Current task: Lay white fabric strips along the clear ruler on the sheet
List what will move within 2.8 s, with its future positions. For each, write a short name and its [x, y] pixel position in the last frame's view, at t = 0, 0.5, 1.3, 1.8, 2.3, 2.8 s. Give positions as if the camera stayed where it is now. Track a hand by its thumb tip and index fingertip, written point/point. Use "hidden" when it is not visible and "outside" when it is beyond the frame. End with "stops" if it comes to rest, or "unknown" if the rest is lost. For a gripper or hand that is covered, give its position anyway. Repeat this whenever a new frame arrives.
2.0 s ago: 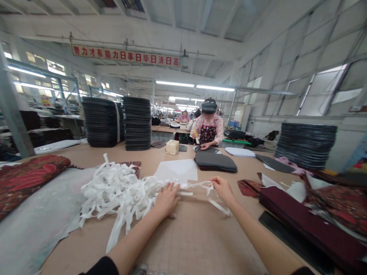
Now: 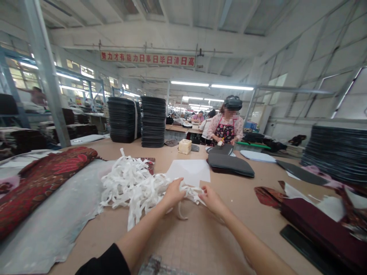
tangled pile of white fabric strips: [139, 187] [146, 188] [146, 184] [144, 184] [142, 180] [141, 181]
white fabric strip: hidden hidden [222, 194] [234, 204] [192, 186] [272, 194]
left hand: [186, 190]/[185, 181] [162, 181]/[161, 176] [152, 173]/[149, 170] stops
right hand: [200, 195]/[200, 190] [193, 189]/[195, 189] [230, 200]/[231, 206] [235, 211]/[238, 214] [189, 179]/[191, 177] [271, 166]/[268, 168]

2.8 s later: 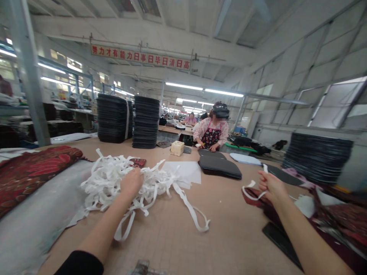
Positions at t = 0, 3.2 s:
white fabric strip: [255, 195] outside
left hand: [142, 174]/[140, 171] outside
right hand: [255, 169]/[253, 170] outside

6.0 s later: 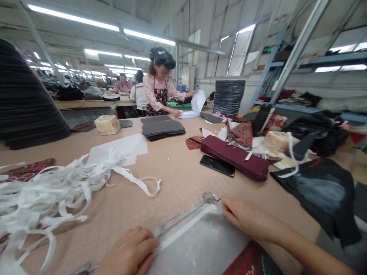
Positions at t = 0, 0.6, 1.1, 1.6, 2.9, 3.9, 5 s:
red patterned fabric sheet with white backing: [206, 251] [210, 248] [211, 250] [183, 267] outside outside outside
left hand: [153, 250]/[160, 254] [194, 219]/[196, 219] [192, 230]/[198, 225] outside [140, 274]/[145, 267] outside outside
right hand: [226, 209]/[226, 216] [218, 204]/[212, 201] [215, 214]/[206, 210] [220, 211]/[207, 210] [162, 254]/[161, 257] outside outside

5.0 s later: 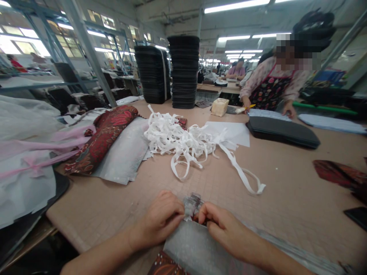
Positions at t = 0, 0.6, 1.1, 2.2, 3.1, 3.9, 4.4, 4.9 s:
red patterned fabric sheet with white backing: [212, 258] [212, 256] [214, 255] outside outside outside outside hidden
left hand: [182, 214]/[184, 220] [182, 211]/[182, 209] [186, 221]/[186, 220] [237, 233]/[234, 235] outside [237, 238]/[238, 240] unknown
right hand: [211, 224]/[201, 223] [199, 211]/[192, 214] [192, 207]/[190, 211] outside outside outside outside [264, 197]/[261, 202]

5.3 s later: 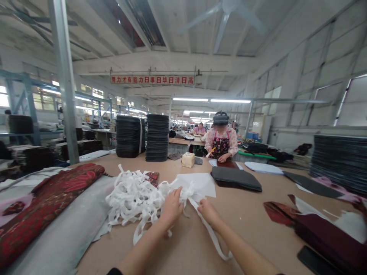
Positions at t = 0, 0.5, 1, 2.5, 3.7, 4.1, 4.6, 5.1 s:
tangled pile of white fabric strips: [140, 196] [142, 198] [145, 198] [147, 200] [157, 203] stops
white fabric strip: [211, 233] [231, 209] [235, 216] [222, 205] hidden [290, 227] [270, 229] [358, 233]
left hand: [179, 204]/[183, 189] [177, 200]/[174, 186] [184, 222]/[184, 212] [196, 208]/[194, 203] [241, 239]/[239, 230] [289, 224]/[283, 225] [257, 212]/[254, 217] [187, 184]/[186, 187]
right hand: [196, 204]/[198, 202] [229, 204]/[226, 205] [231, 212]/[230, 215] [231, 196]/[229, 197] unknown

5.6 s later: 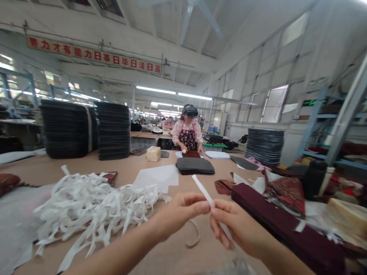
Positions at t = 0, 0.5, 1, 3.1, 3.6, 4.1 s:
white fabric strip: [213, 206] [213, 219] [220, 265] outside outside outside
left hand: [209, 204]/[214, 204] [197, 202]/[210, 209] outside outside outside outside
right hand: [210, 209]/[205, 214] [208, 220]/[202, 224] [227, 224]/[225, 222] unknown

